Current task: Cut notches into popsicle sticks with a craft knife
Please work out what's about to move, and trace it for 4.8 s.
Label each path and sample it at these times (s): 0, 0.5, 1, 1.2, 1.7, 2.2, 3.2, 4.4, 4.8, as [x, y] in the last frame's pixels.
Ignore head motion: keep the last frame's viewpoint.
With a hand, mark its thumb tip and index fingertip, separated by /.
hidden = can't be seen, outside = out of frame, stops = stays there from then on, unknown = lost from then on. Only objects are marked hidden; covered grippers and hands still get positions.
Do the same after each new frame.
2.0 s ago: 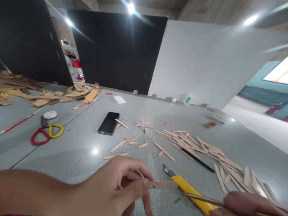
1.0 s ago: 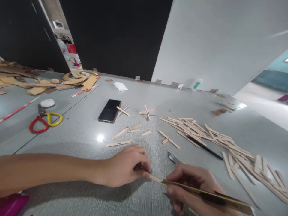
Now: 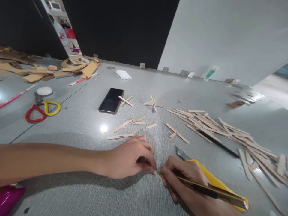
slim gold and black craft knife: [205, 190] [204, 193] [202, 194] [203, 192] [202, 184] [203, 189] [204, 175] [202, 188] [202, 193]
left hand: [157, 174]/[154, 173] [157, 165]/[159, 152] [156, 163]/[164, 147] stops
right hand: [158, 166]/[167, 186] [158, 168]/[176, 184] [160, 172]/[171, 184] [161, 172]/[171, 184] [160, 168]/[173, 185] [160, 171]/[176, 184] [162, 162]/[173, 182] [159, 169]/[170, 183] [159, 174]/[173, 185]

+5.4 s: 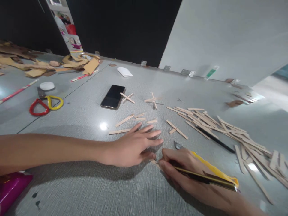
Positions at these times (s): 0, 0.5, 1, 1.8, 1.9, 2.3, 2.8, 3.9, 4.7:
notched wooden popsicle stick: [155, 163] [158, 164] [161, 164] [153, 164] [153, 167] stops
slim gold and black craft knife: [199, 177] [200, 169] [208, 175] [209, 184] [206, 186] [199, 187] [196, 187] [201, 185] [200, 189]
left hand: [155, 156]/[163, 143] [153, 153]/[153, 158] [153, 161]/[154, 166] [155, 178]/[165, 162] [154, 177]/[165, 163] [154, 179]/[164, 161] [157, 186]/[165, 160] [160, 189]/[169, 162] [159, 180]/[163, 167]
right hand: [159, 160]/[175, 175] [163, 152]/[171, 172] [169, 155]/[176, 175] [165, 159]/[172, 182] [164, 160]/[170, 183] [161, 159]/[166, 180] [159, 163]/[167, 181] [158, 162]/[168, 181] [158, 166]/[167, 178]

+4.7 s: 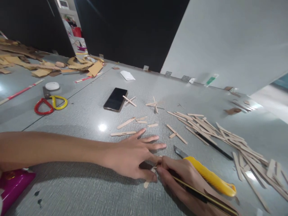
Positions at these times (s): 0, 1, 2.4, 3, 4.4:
slim gold and black craft knife: [198, 194] [199, 190] [198, 189] [203, 182] [192, 193]
left hand: [159, 184]/[162, 171] [159, 187]/[164, 172] [159, 185]/[162, 172] [159, 188]/[167, 162] [159, 181]/[161, 172]
right hand: [158, 169]/[166, 181] [158, 166]/[168, 185] [165, 170]/[163, 180] [161, 160]/[164, 179] [157, 166]/[166, 185]

